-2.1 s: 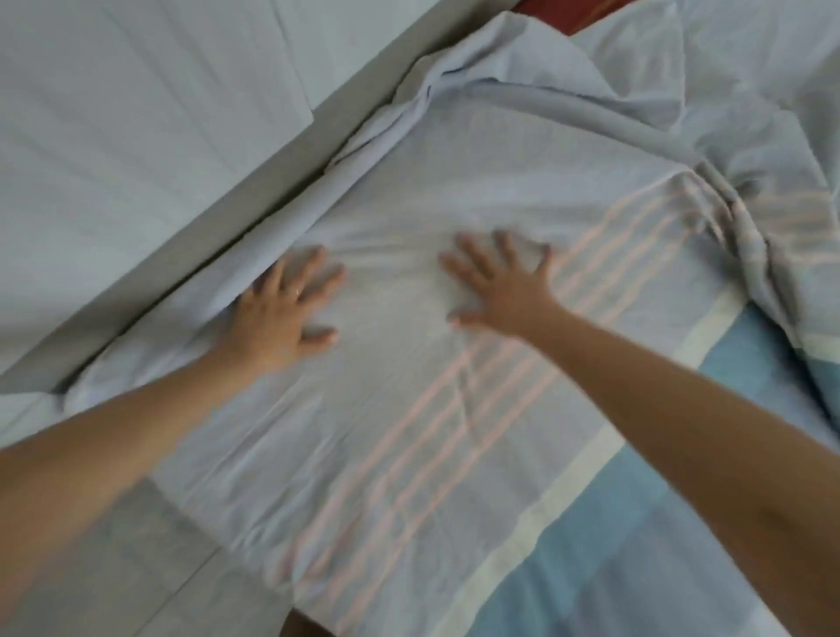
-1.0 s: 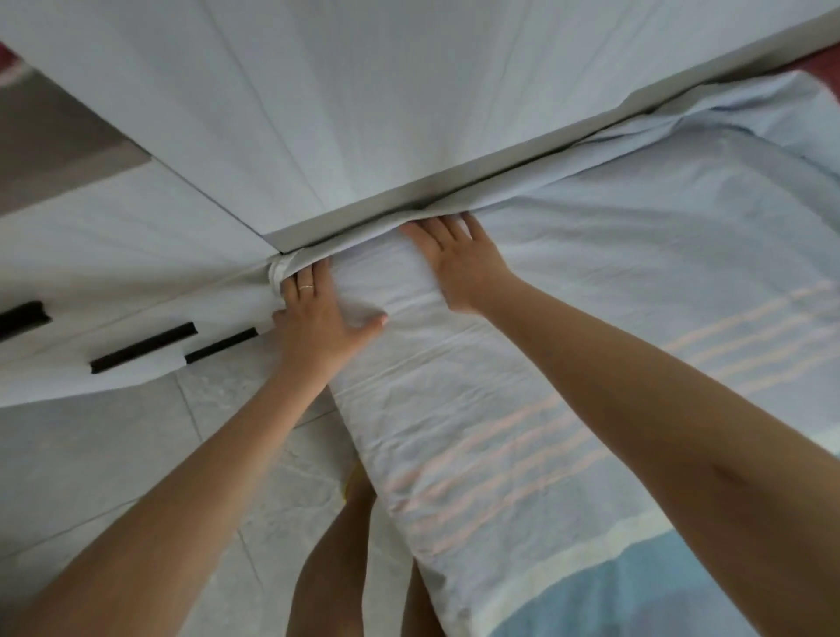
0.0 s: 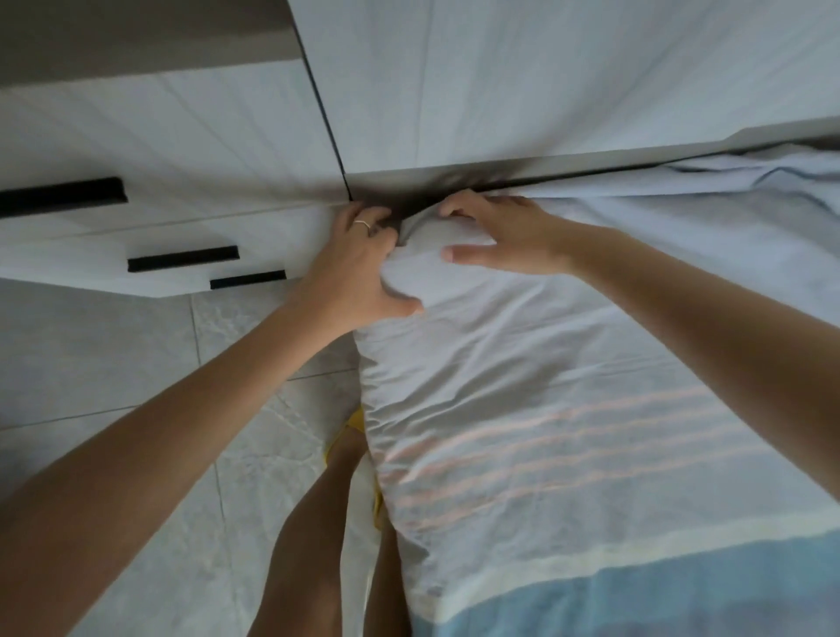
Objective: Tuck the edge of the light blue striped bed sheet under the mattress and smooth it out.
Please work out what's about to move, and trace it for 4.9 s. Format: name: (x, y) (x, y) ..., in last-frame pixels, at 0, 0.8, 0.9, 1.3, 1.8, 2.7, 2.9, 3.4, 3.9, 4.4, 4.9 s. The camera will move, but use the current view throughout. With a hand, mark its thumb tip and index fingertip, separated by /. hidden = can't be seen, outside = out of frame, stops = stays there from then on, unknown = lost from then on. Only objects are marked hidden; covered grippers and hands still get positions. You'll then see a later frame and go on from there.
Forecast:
light blue striped bed sheet: (604, 394) (587, 401) (588, 398) (591, 399) (613, 413) (653, 438) (641, 440) (636, 447) (608, 443) (583, 426) (595, 420)
left hand: (420, 310)/(394, 250) (407, 259)/(406, 248) (397, 241)/(398, 242) (401, 219)/(394, 245) (441, 296)/(417, 284) (447, 332)/(420, 359) (436, 319)/(419, 351) (391, 303)/(397, 311) (441, 387)/(375, 311) (416, 286)/(419, 256) (386, 257)/(352, 253)
right hand: (447, 252)/(448, 222) (459, 211)/(474, 226) (459, 207)/(483, 219) (477, 230)/(470, 261) (465, 287)/(454, 301) (553, 176)/(534, 174) (528, 185)/(525, 179) (444, 396)/(363, 289) (414, 336)/(425, 303) (390, 260)/(368, 202) (523, 301)/(524, 264)

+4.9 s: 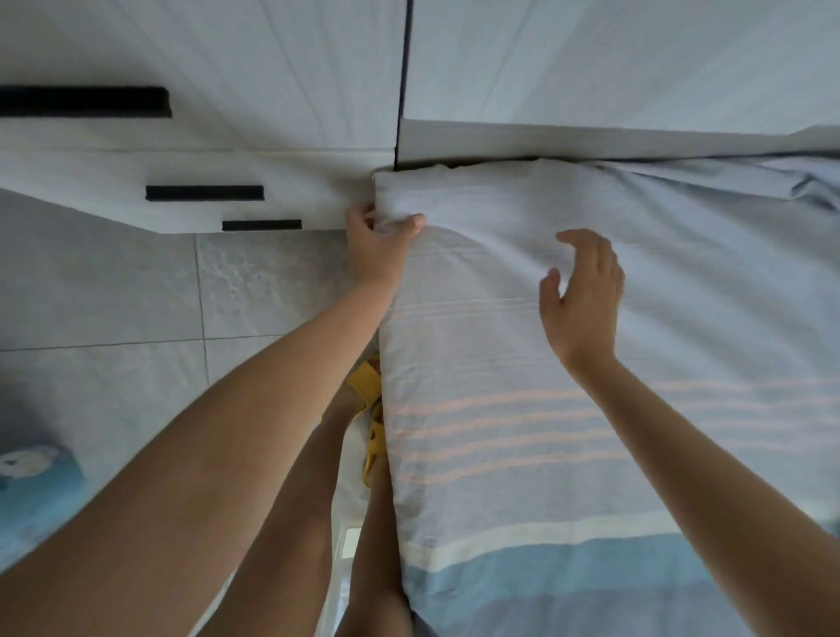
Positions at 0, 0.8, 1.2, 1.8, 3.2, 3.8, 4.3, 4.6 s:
light blue striped bed sheet: (610, 401) (671, 424) (643, 409) (672, 441) (738, 367) (806, 338) (784, 327) (804, 327)
left hand: (420, 216)/(384, 207) (575, 332)/(622, 282) (635, 303)/(683, 238) (572, 345)/(639, 293) (775, 381)/(796, 376) (775, 318)/(783, 283) (767, 306)/(795, 257) (799, 307)/(812, 244)
right hand: (558, 277)/(564, 239) (634, 420)/(691, 396) (777, 329)/(819, 320) (665, 394)/(723, 371) outside outside outside outside

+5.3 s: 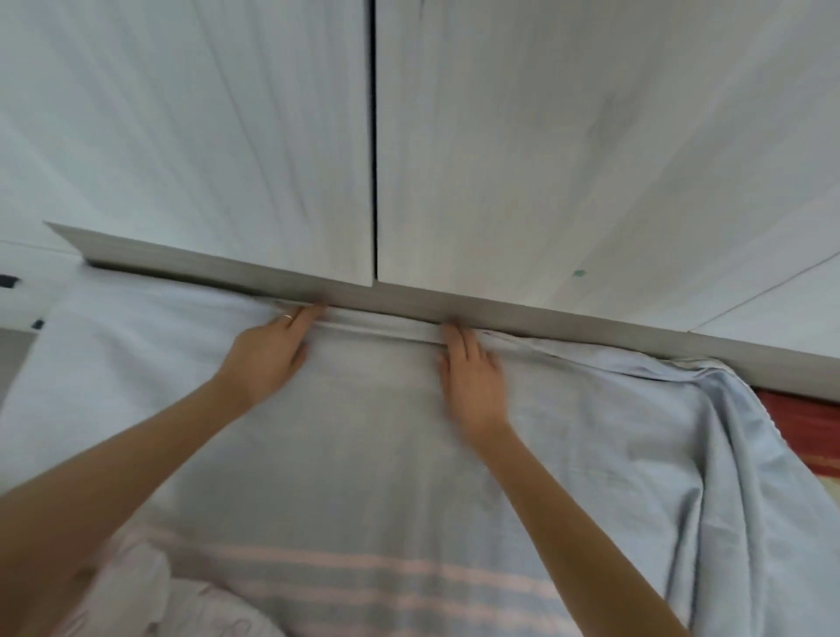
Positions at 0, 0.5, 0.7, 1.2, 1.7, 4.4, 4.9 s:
light blue striped bed sheet: (407, 473) (388, 464) (387, 458) (371, 457) (382, 460) (361, 464) (338, 468)
left hand: (294, 357)/(311, 317) (291, 354)/(287, 315) (296, 354)/(283, 332) (283, 328)/(279, 318) (266, 346)/(274, 321) unknown
right hand: (447, 354)/(450, 333) (408, 382)/(420, 359) (403, 355)/(419, 339) (396, 335)/(417, 338) (417, 349)/(418, 370) (281, 417)/(281, 368) (257, 421)/(266, 388)

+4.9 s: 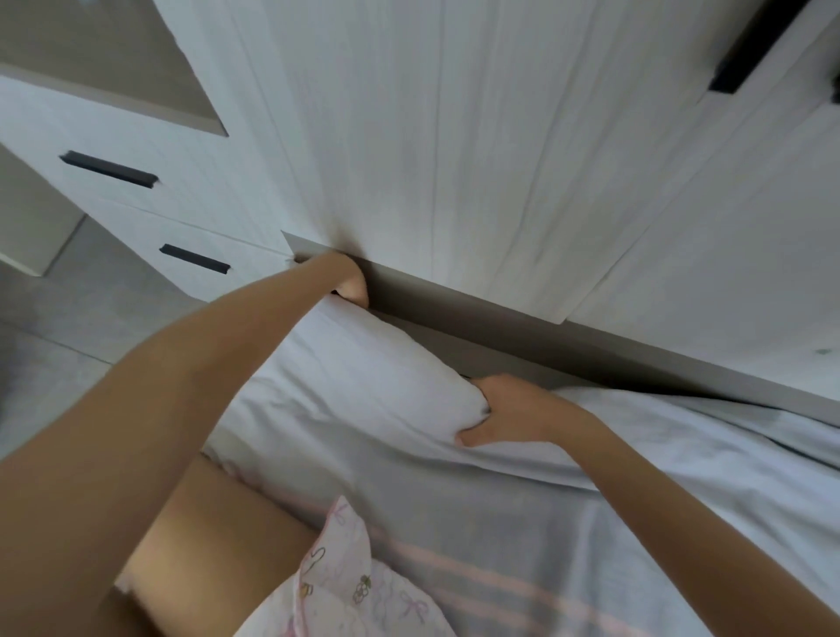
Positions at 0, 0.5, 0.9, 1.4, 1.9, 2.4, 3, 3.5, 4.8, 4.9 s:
light blue striped bed sheet: (525, 499) (526, 494) (508, 497) (495, 481) (505, 497) (552, 549) (623, 600) (706, 634) (691, 587) (670, 573)
right hand: (453, 439)/(451, 406) (458, 432)/(449, 389) (463, 432)/(446, 386) (460, 371)/(470, 330) (405, 430)/(404, 379) (581, 524)/(577, 467) outside outside (769, 474)/(755, 438) (762, 461)/(757, 428)

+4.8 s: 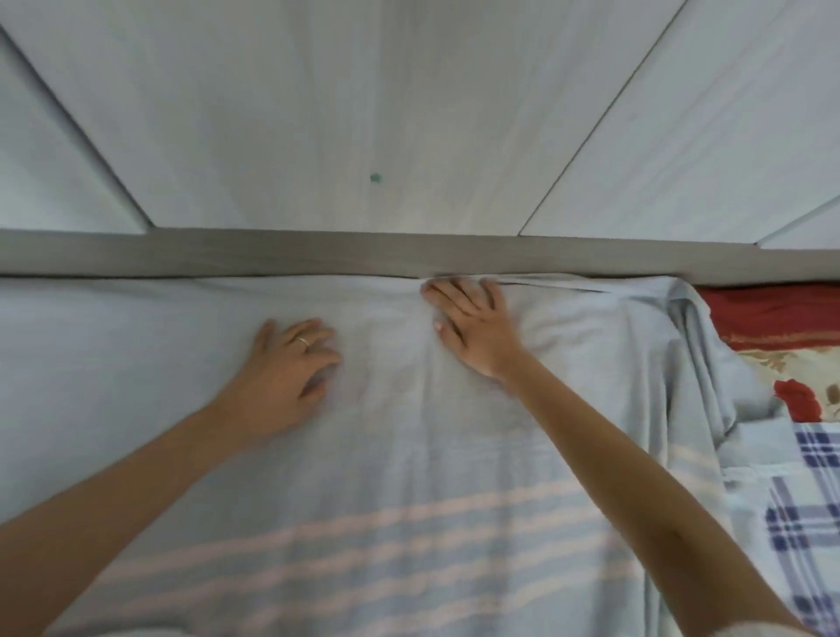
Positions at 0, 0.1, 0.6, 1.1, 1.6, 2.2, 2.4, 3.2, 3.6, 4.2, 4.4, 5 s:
light blue striped bed sheet: (394, 453) (371, 450) (318, 438) (294, 449) (305, 449) (314, 455) (315, 454) (300, 459) (298, 451) (275, 452) (260, 463) (260, 465)
left hand: (319, 392)/(333, 374) (272, 360)/(281, 324) (244, 367)/(234, 293) (273, 280)/(246, 313) (279, 269)/(268, 299) (286, 360)/(290, 321) (284, 377)/(308, 333) (277, 368)/(280, 324) (158, 333)/(137, 283) (77, 284)/(44, 310) outside outside
right hand: (440, 323)/(433, 297) (425, 313)/(422, 287) (360, 329)/(361, 298) (362, 282)/(387, 299) (356, 271)/(377, 285) (398, 295)/(409, 307) (370, 301)/(378, 315) (315, 347)/(369, 343) (362, 349)/(381, 326) (381, 318)/(418, 293) (320, 359)/(318, 309) (67, 334)/(94, 283)

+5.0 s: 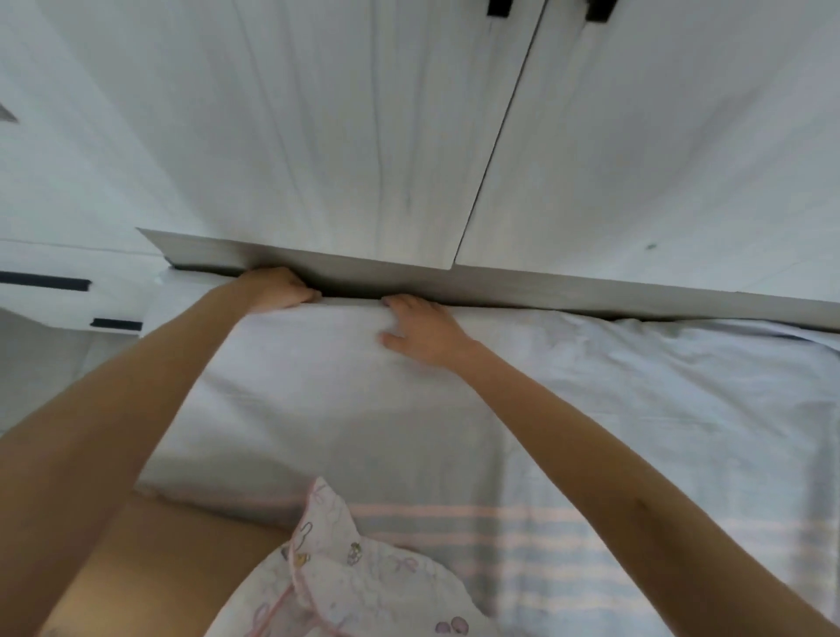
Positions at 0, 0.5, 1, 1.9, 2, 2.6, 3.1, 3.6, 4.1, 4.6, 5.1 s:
light blue striped bed sheet: (499, 453) (459, 441) (441, 422) (398, 412) (366, 411) (305, 501) (210, 601) outside outside hidden hidden
left hand: (319, 292)/(294, 309) (308, 288)/(288, 295) (222, 268)/(200, 298) (191, 276)/(186, 288) (195, 278)/(191, 284) outside (48, 464)/(91, 431) outside/(168, 570) outside unknown
right hand: (378, 334)/(385, 295) (315, 301)/(343, 319) (326, 357)/(284, 287) (288, 358)/(318, 332) (291, 357)/(321, 329) (286, 342)/(326, 322) (16, 614)/(67, 534) outside outside unknown

